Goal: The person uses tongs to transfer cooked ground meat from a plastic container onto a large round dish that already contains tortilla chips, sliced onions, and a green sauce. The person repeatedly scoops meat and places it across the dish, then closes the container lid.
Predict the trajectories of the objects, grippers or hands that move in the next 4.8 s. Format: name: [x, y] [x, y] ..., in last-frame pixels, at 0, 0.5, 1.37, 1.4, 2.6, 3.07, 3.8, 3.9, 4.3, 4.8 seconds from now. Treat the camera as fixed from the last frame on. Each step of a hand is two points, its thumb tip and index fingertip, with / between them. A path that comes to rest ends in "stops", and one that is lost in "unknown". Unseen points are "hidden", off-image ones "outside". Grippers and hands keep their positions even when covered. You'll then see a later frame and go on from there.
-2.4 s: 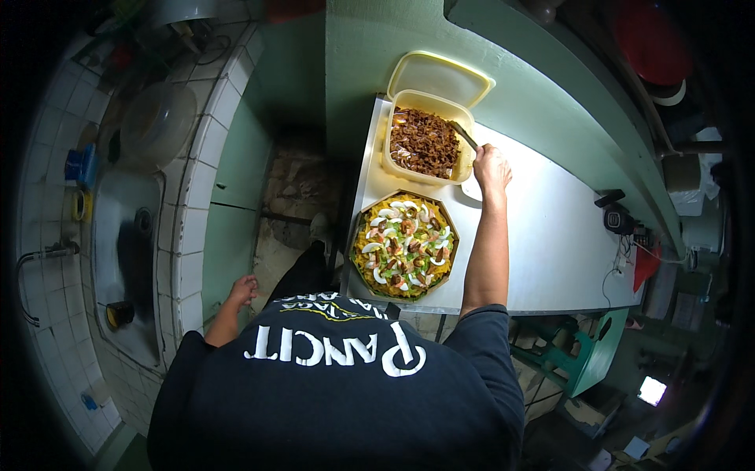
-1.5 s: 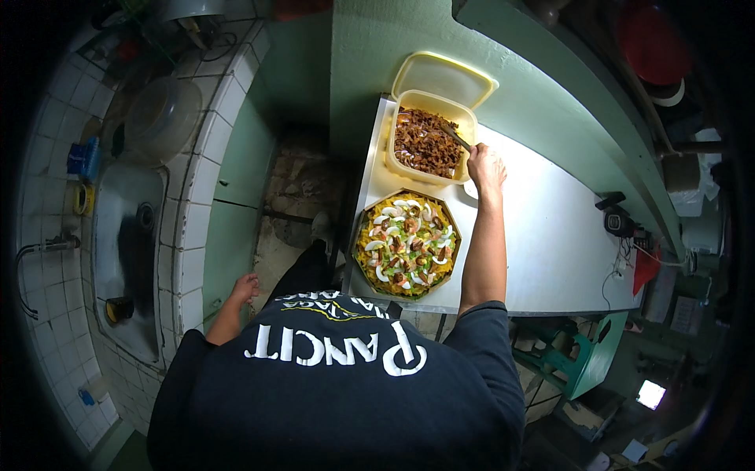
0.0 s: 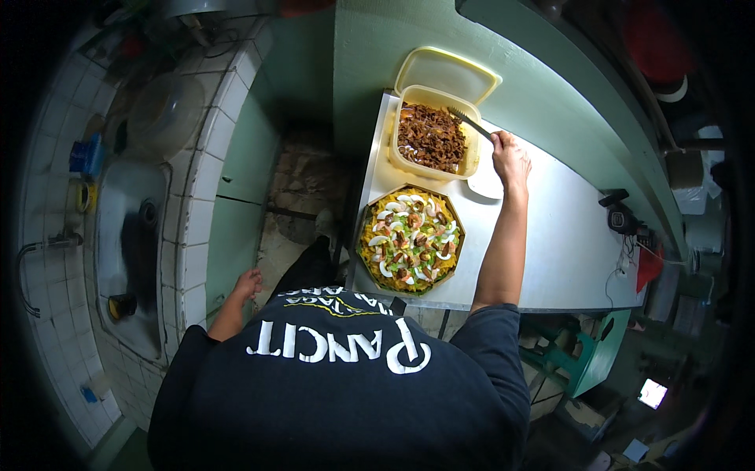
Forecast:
dark serving tongs: [474, 125] [478, 164] [424, 238] [423, 238] [426, 232] [452, 220] [438, 144] [443, 146] [466, 162] [473, 282]
right hand: [495, 136]/[495, 137] [491, 187]/[489, 186] [439, 258]/[440, 255] [438, 257]/[439, 254] [443, 250]/[444, 250] [473, 242]/[470, 240] [447, 144]/[451, 152] [453, 146]/[456, 154] [483, 181]/[482, 183] [486, 306]/[488, 301]

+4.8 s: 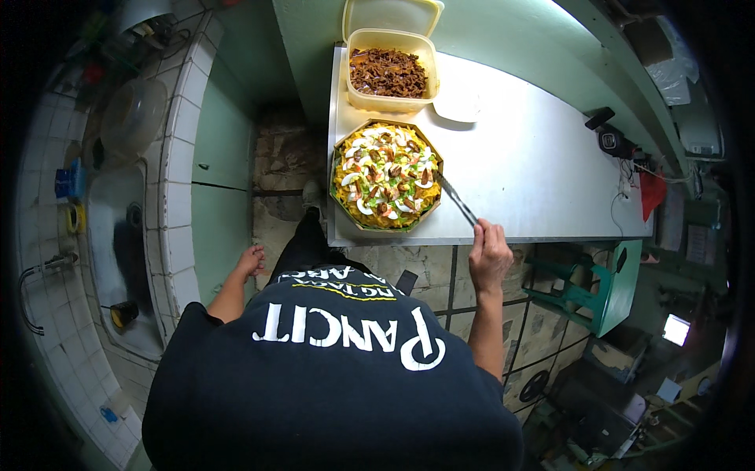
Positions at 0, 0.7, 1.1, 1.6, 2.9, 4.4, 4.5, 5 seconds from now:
dark serving tongs: [459, 203] [450, 195] [422, 159] [445, 161] [460, 174] [455, 177] [458, 177] [345, 108]
left hand: [262, 252]/[263, 247] [263, 252]/[262, 245] [259, 256]/[259, 250] [258, 255]/[258, 251] [328, 241]/[353, 228] [267, 246]/[268, 240] [266, 249]/[267, 244] [261, 254]/[262, 248]
right hand: [480, 226]/[481, 221] [468, 216]/[469, 214] [441, 173]/[443, 176] [464, 171]/[465, 174] [479, 179]/[480, 184] [477, 186]/[477, 190] [477, 186]/[477, 190] [377, 133]/[377, 126]

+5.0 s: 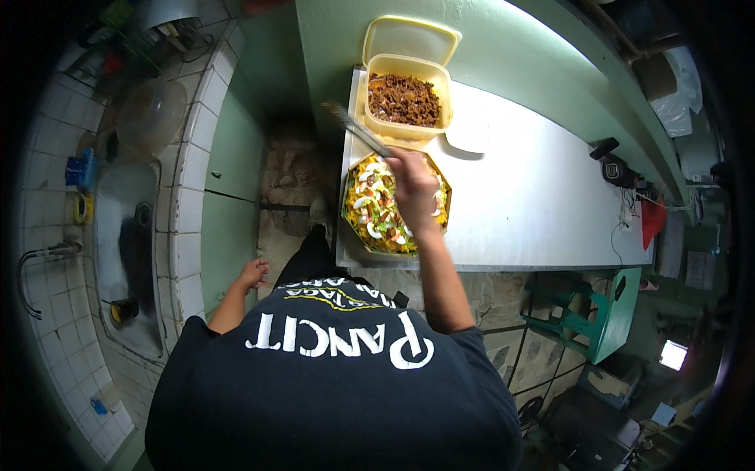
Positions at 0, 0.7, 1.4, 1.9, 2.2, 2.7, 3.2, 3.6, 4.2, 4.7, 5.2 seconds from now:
dark serving tongs: [363, 134] [409, 115] [414, 120] [421, 110] [420, 111] [469, 165] [410, 184] [409, 195] [400, 202] [432, 112] [420, 93]
left hand: [266, 266]/[267, 261] [252, 270]/[253, 266] [249, 267]/[251, 263] [257, 260]/[258, 257] [256, 263]/[257, 259] [264, 266]/[266, 261] [268, 268]/[269, 262] [266, 279]/[267, 274] [267, 274]/[267, 270] [262, 268]/[264, 263] [257, 263]/[258, 260]
right hand: [393, 161]/[393, 154] [426, 116]/[431, 123] [425, 119]/[425, 120] [438, 115]/[444, 122] [437, 116]/[442, 121] [496, 192]/[494, 189] [437, 196]/[437, 199] [434, 204]/[435, 207] [423, 209]/[426, 214] [448, 120]/[450, 125] [435, 93]/[439, 98]

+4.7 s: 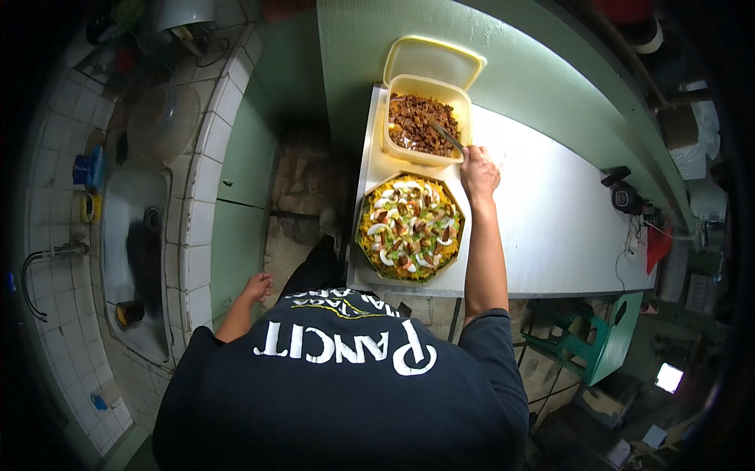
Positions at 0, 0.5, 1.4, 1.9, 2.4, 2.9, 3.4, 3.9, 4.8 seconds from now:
dark serving tongs: [451, 139] [440, 119] [474, 262] [450, 268] [438, 268] [436, 255] [439, 270] [431, 265] [429, 260]
left hand: [270, 279]/[272, 273] [266, 275]/[267, 271] [278, 273]/[280, 267] [270, 287]/[272, 281] [276, 252]/[277, 246] [295, 215]/[299, 208] [350, 94]/[354, 76] [432, 44]/[429, 38] [443, 50]/[444, 41]
right hand: [466, 149]/[468, 153] [456, 120]/[459, 125] [484, 290]/[490, 283] [465, 288]/[469, 280] [456, 291]/[461, 282] [450, 275]/[450, 275] [453, 292]/[452, 291] [443, 287]/[444, 290] [442, 279]/[445, 287]

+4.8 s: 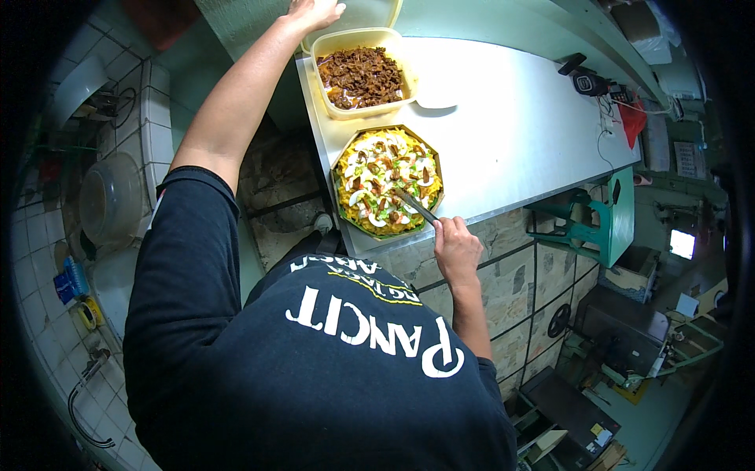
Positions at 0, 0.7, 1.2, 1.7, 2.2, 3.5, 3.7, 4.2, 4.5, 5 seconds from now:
dark serving tongs: [419, 208] [423, 207] [429, 207] [426, 206] [421, 206] [421, 74] [418, 89] [365, 67] [384, 55] [370, 57]
left hand: outside outside outside outside outside [337, 18]/outside stops
right hand: [438, 223]/[443, 228] [444, 220]/[448, 224] [448, 218]/[451, 220] [447, 219]/[449, 219] [443, 220]/[447, 222] [447, 84]/[447, 87] [441, 97]/[443, 100] [377, 72]/[382, 77] [397, 60]/[403, 66] [381, 57]/[387, 63]

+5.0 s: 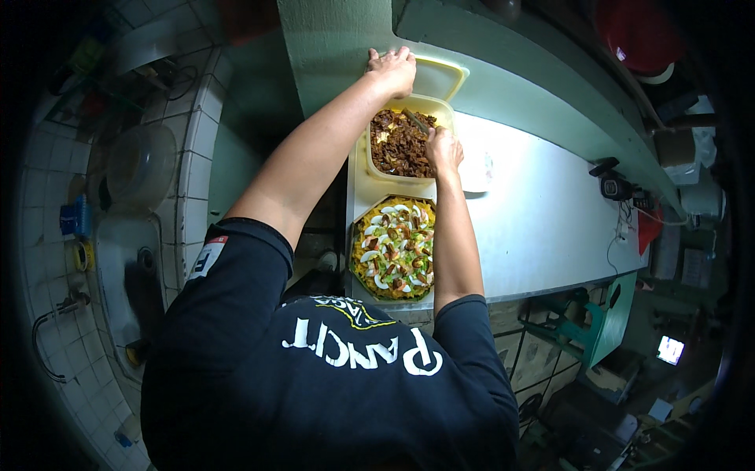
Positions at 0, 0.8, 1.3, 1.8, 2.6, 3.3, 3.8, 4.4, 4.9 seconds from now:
dark serving tongs: [421, 125] [392, 125] [421, 137] [415, 118] [427, 281] [478, 303] [494, 285] [517, 248] [508, 240]
yellow-rimmed plastic container lid: [420, 79] [420, 78] [420, 77] [420, 78] [414, 75] [436, 90] [416, 132] [411, 134] [417, 127]
left hand: [399, 80]/[407, 54] [399, 78]/[406, 55] [398, 78]/[406, 55] [397, 78]/[406, 54] [392, 69]/[402, 44] [417, 89]/[418, 81] [394, 177]/[398, 172] [383, 177]/[389, 169] [388, 176]/[399, 163]
right hand: [431, 128]/[434, 135] [408, 135]/[412, 139] [433, 145]/[437, 150] [430, 122]/[434, 124] [448, 302]/[447, 300] [484, 333]/[483, 326] [500, 314]/[498, 308] [527, 272]/[519, 266] [521, 263]/[513, 257]

